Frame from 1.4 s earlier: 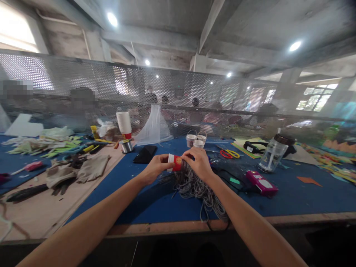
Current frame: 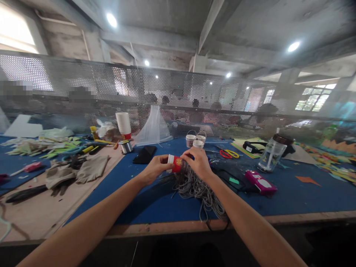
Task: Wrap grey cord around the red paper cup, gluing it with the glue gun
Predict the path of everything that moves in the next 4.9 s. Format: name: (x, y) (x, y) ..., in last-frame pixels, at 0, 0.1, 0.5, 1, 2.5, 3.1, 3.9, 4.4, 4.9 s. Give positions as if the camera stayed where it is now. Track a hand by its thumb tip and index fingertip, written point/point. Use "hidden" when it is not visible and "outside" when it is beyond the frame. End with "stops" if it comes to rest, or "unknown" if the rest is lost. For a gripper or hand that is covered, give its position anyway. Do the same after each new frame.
red paper cup: (176, 164) (176, 164) (176, 164) (176, 163) (174, 156) stops
left hand: (175, 167)/(176, 162) (175, 166)/(177, 162) (176, 167)/(177, 162) (175, 167)/(177, 161) (170, 161)/(172, 156) (171, 160)/(172, 156) (169, 158)/(170, 156) stops
right hand: (180, 156)/(181, 157) (180, 156)/(181, 157) (180, 156)/(181, 157) (182, 153)/(182, 156) (183, 151)/(180, 149) stops

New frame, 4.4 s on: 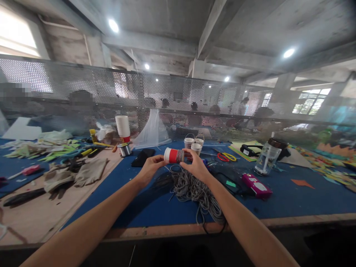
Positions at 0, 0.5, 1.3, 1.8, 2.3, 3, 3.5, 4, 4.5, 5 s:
left hand: (168, 162)/(168, 161) (167, 161)/(168, 160) (167, 161)/(167, 160) (167, 161)/(167, 158) (166, 159)/(165, 158) (167, 160)/(167, 161) (167, 160)/(166, 162) (167, 159)/(167, 161) (166, 158)/(166, 158) (162, 156)/(161, 155)
right hand: (180, 163)/(181, 150) (178, 163)/(180, 152) (180, 163)/(181, 149) (177, 165)/(180, 155) (177, 163)/(181, 154) (180, 157)/(181, 153) (181, 157)/(181, 154) (181, 158)/(181, 155) (181, 158)/(180, 156) (182, 161)/(180, 159)

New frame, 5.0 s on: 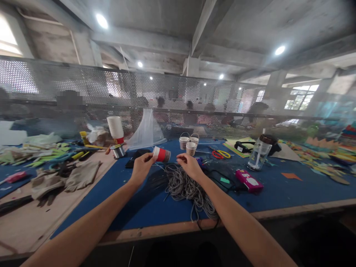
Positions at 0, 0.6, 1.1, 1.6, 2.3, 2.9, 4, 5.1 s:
red paper cup: (162, 155) (164, 152) (170, 150) stops
twine-wrapped paper cup: (191, 149) (191, 149) (191, 149) (191, 149) (191, 149) (191, 149) (191, 149) (178, 152)
red and yellow scissors: (219, 154) (219, 154) (219, 154) (219, 154) (222, 154) (227, 160) stops
left hand: (156, 157)/(156, 156) (160, 151)/(161, 150) (169, 150)/(171, 147) (179, 158)/(182, 154) (176, 162)/(179, 160) (172, 158)/(175, 156) (172, 161)/(175, 158) (167, 156)/(170, 155)
right hand: (177, 160)/(175, 158) (179, 159)/(176, 158) (180, 159)/(177, 157) (195, 153)/(193, 154) (216, 157)/(216, 157) (205, 153)/(203, 154) (201, 149)/(200, 149) (180, 151)/(181, 148)

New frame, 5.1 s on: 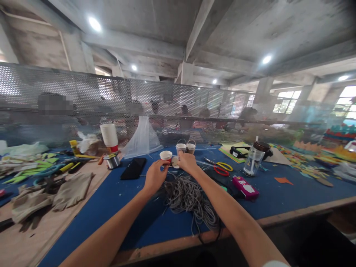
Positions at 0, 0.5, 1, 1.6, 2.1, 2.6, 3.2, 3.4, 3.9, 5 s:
long translucent glue stick: (192, 163) (194, 149) (202, 146) (200, 153) (200, 152) (197, 155) (195, 156) (196, 155) (218, 146) (221, 149)
twine-wrapped paper cup: (176, 162) (185, 156) (188, 156) stops
left hand: (165, 166)/(168, 164) (163, 165)/(166, 162) (163, 164)/(167, 162) (183, 175)/(186, 174) (180, 173)/(181, 176) (168, 161)/(178, 165) (173, 166)/(174, 160) (174, 166)/(175, 160) (187, 176)/(191, 173) (192, 165)/(197, 156)
right hand: (177, 160)/(178, 156) (187, 152)/(188, 151) (194, 142)/(195, 147) (207, 130)/(196, 138) (199, 138)/(194, 144) (196, 147)/(192, 153) (193, 150)/(192, 153) (197, 146)/(194, 150) (215, 142)/(205, 146) (214, 144)/(207, 150)

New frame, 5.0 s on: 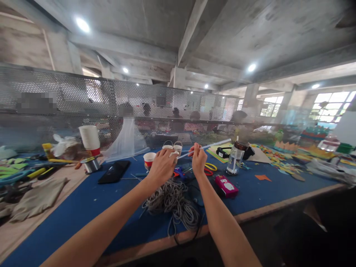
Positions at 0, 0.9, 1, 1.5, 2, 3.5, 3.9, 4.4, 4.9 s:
long translucent glue stick: (202, 148) (198, 149) (198, 150) (170, 175) (152, 181) (161, 177) (157, 169) (174, 155) (204, 142)
blue glue gun: (179, 173) (181, 173) (181, 172) (178, 171) (175, 170) (150, 161) (147, 158) (149, 158) (155, 160)
left hand: (174, 164)/(179, 156) (181, 170)/(182, 173) (180, 170)/(180, 173) (158, 162)/(159, 162) (148, 162)/(148, 163) (154, 164)/(155, 164) (150, 162)/(152, 161) (155, 168)/(152, 164) (156, 171)/(153, 168)
right hand: (195, 143)/(189, 149) (189, 143)/(183, 148) (184, 145)/(180, 149) (156, 167)/(150, 155) (178, 173)/(182, 174) (155, 169)/(161, 165) (159, 165)/(161, 171) (169, 154)/(170, 161) (190, 145)/(187, 146)

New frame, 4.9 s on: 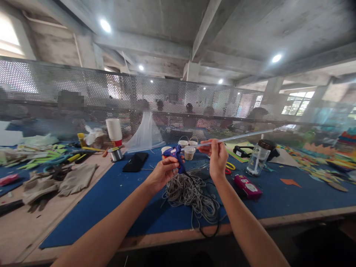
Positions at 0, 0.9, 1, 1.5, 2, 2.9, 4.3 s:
long translucent glue stick: (229, 139) (230, 139) (230, 139) (234, 149) (230, 149) (222, 153) (217, 161)
right hand: (214, 141)/(209, 142) (215, 141)/(211, 143) (214, 142)/(210, 143) (200, 144)/(198, 143) (198, 146)/(194, 144) (192, 148)/(192, 152) (178, 162)/(173, 158)

